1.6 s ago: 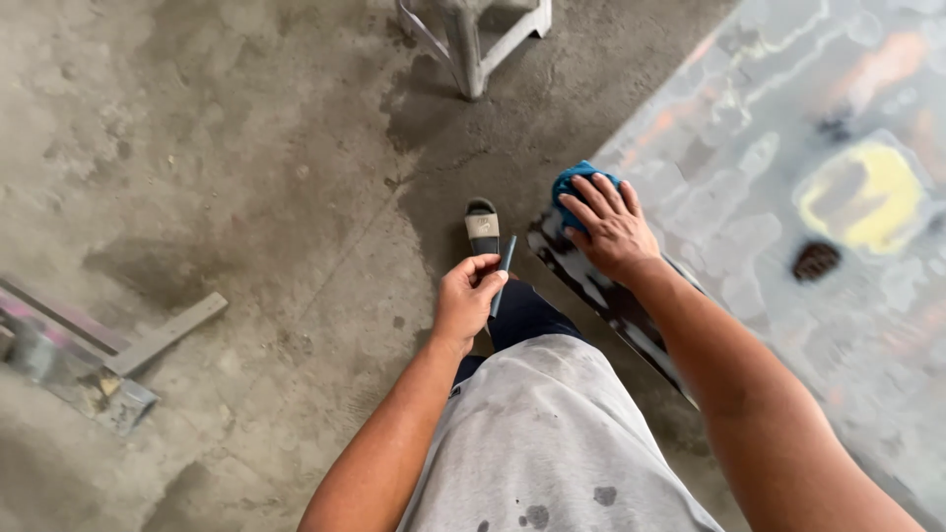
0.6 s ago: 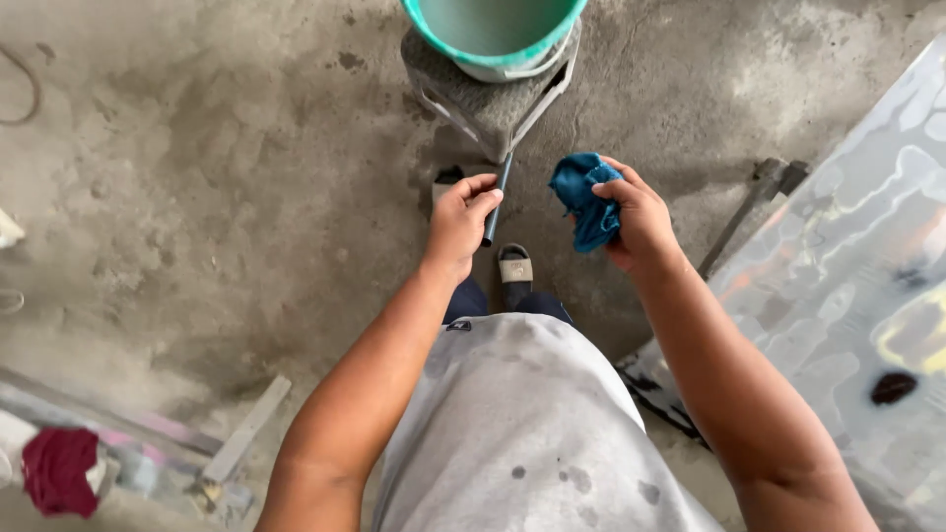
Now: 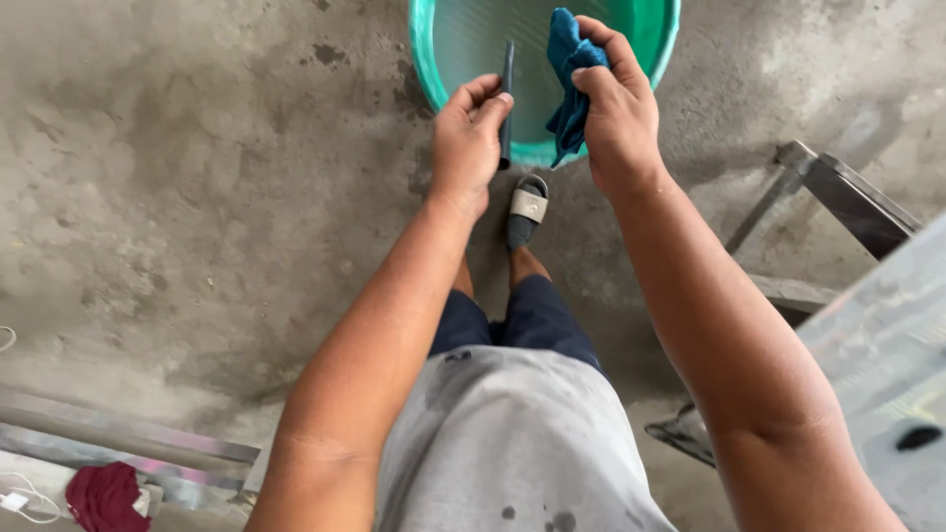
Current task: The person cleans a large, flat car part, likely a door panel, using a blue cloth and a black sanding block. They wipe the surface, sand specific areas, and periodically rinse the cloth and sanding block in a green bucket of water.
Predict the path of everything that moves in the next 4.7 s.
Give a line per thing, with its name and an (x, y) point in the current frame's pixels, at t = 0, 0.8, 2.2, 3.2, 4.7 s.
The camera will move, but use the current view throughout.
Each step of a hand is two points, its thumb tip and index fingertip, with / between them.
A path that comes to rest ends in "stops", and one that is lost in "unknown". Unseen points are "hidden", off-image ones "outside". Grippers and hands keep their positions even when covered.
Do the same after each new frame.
blue cloth: (571, 81) (539, 63) (539, 70) (557, 72) (540, 51)
black sanding block: (507, 103) (512, 78) (507, 55) (526, 42) (511, 39)
left hand: (504, 96)/(503, 78) (512, 65)/(508, 56) (512, 57)/(523, 38) (520, 55)/(524, 45) (512, 65)/(509, 37)
right hand: (581, 77)/(575, 22) (558, 64)/(560, 55) (572, 55)/(562, 26) (590, 46)/(588, 25) (567, 18)/(558, 7)

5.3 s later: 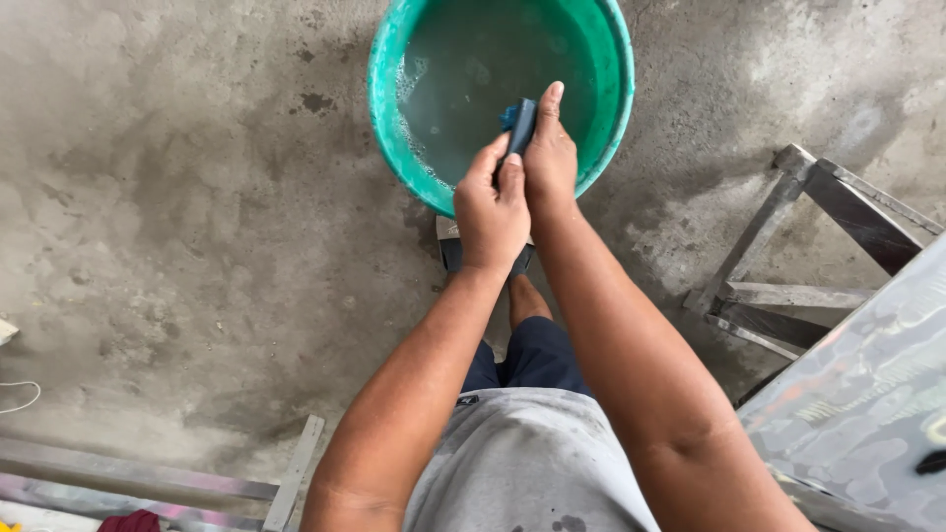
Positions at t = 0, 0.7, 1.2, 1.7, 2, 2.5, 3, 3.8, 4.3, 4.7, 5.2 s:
blue cloth: (510, 115) (527, 136) (680, 222) (886, 370) (892, 339) outside outside outside outside outside outside
black sanding block: (520, 133) (498, 149) (701, 224) (925, 353) outside outside outside outside outside outside outside
left hand: (514, 158)/(512, 133) (499, 176)/(488, 149) (688, 250)/(700, 224) (911, 366)/(919, 341) outside outside outside outside outside outside outside
right hand: (558, 84)/(517, 127) (515, 112)/(501, 136) (724, 228)/(705, 218) (905, 380)/(920, 375) outside outside outside outside outside outside outside

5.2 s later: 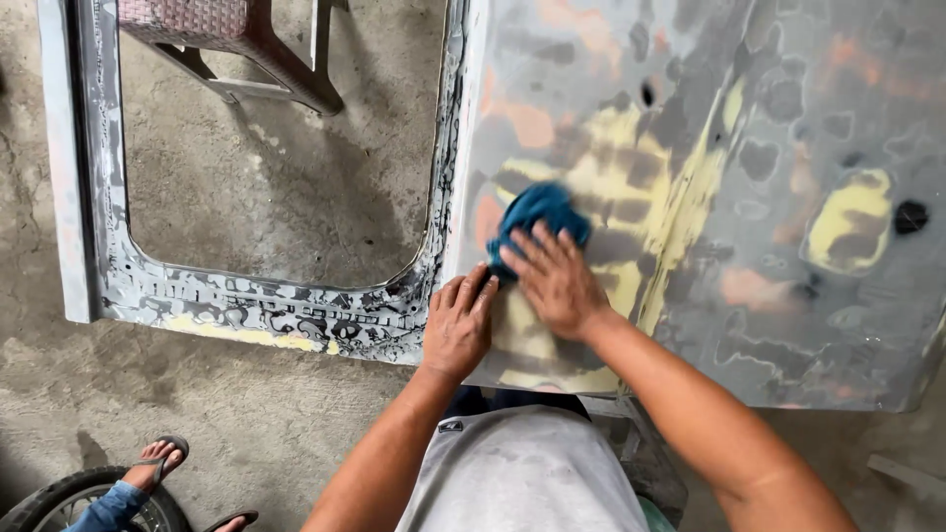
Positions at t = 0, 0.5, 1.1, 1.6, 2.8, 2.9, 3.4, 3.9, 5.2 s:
blue cloth: (538, 222) (508, 26) (635, 55) (618, 57) (639, 49) (640, 49) (636, 45) (634, 44) (476, 0)
black sanding block: (483, 281) (500, 291) (511, 187) (503, 115) (546, 97) (481, 45) (478, 33) (475, 76) (448, 238)
left hand: (480, 311)/(491, 277) (489, 329)/(494, 295) (495, 228)/(502, 187) (494, 163)/(500, 119) (523, 143)/(534, 102) (491, 80)/(475, 45) (494, 73)/(477, 35) (487, 115)/(468, 72) (456, 269)/(441, 239)
right hand: (526, 277)/(510, 243) (479, 71)/(481, 19) (593, 102)/(609, 56) (587, 106)/(602, 55) (599, 101)/(629, 44) (600, 101)/(629, 44) (600, 99)/(629, 44) (599, 99)/(628, 44) (459, 55)/(463, 26)

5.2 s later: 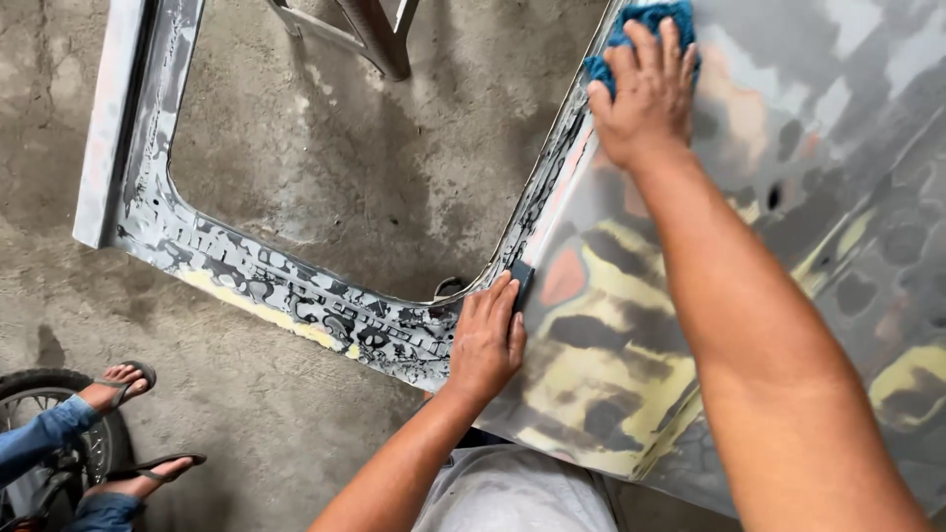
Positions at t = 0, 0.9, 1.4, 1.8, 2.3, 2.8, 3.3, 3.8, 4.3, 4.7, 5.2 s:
blue cloth: (641, 41) (740, 183) (740, 178) (631, 271) (592, 294) (523, 294) (401, 319) (305, 280) (575, 304) (579, 299) (582, 292)
black sanding block: (519, 282) (565, 202) (536, 245) (470, 381) (456, 343) (372, 322) (294, 311) (249, 322) (386, 312) (422, 340) (426, 343)
left hand: (517, 317)/(511, 281) (564, 240)/(558, 200) (533, 288)/(527, 251) (464, 412)/(465, 380) (433, 375)/(447, 347) (367, 360)/(369, 326) (305, 336)/(295, 307) (270, 336)/(245, 310) (384, 355)/(386, 323) (401, 373)/(409, 343) (401, 372)/(418, 347)
right hand: (592, 88)/(607, 59) (685, 197)/(728, 166) (685, 197)/(731, 166) (588, 286)/(625, 254) (548, 306)/(588, 281) (510, 322)/(515, 303) (399, 363)/(375, 326) (286, 324)/(271, 291) (526, 316)/(546, 284) (523, 299)/(566, 281) (519, 298)/(562, 275)

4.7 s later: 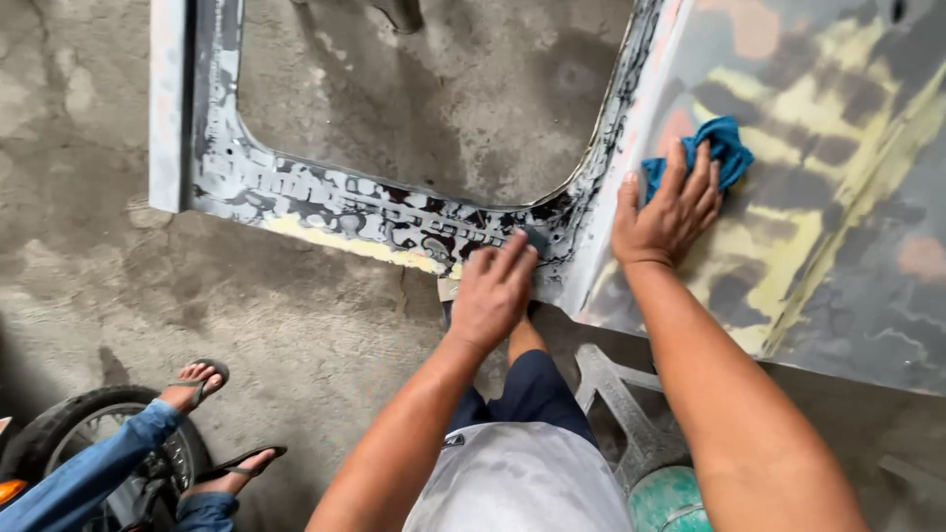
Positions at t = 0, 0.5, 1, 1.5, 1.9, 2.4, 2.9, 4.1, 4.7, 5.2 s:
blue cloth: (701, 157) (704, 148) (702, 155) (704, 158) (704, 157) (698, 160) (480, 216) (487, 198) (496, 195) (506, 195)
black sanding block: (532, 242) (534, 247) (492, 243) (534, 290) (495, 268) (499, 273) (331, 251) (365, 193) (360, 191) (399, 218)
left hand: (515, 283)/(521, 246) (512, 284)/(528, 252) (503, 294)/(511, 255) (521, 327)/(527, 295) (495, 307)/(497, 277) (469, 303)/(476, 270) (344, 270)/(325, 241) (361, 229)/(351, 194) (377, 229)/(361, 196) (411, 241)/(396, 208)
right hand: (633, 177)/(683, 141) (629, 176)/(677, 136) (626, 179)/(677, 138) (628, 179)/(678, 140) (626, 178)/(677, 139) (627, 179)/(673, 141) (468, 260)/(463, 214) (480, 233)/(462, 201) (486, 235)/(474, 199) (494, 235)/(482, 202)

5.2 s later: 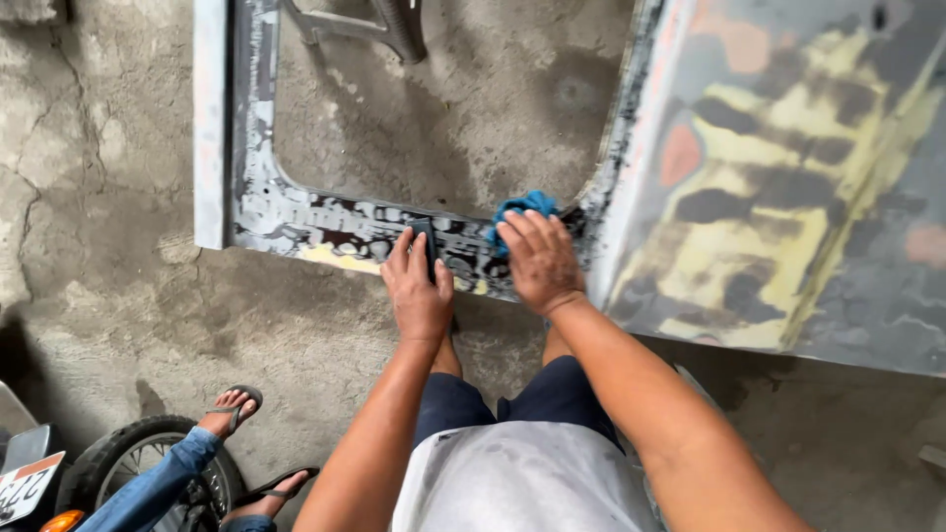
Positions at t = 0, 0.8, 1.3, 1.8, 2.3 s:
blue cloth: (522, 217) (843, 132) (781, 302) (802, 307) (825, 316)
black sanding block: (424, 245) (751, 174) (715, 322) (765, 287) (764, 295)
left hand: (437, 265)/(421, 237) (722, 221)/(743, 185) (711, 351)/(720, 320) (762, 290)/(768, 265) (768, 294)/(768, 272)
right hand: (513, 255)/(500, 226) (787, 167)/(822, 114) (771, 331)/(764, 305) (851, 297)/(825, 282) (840, 311)/(826, 290)

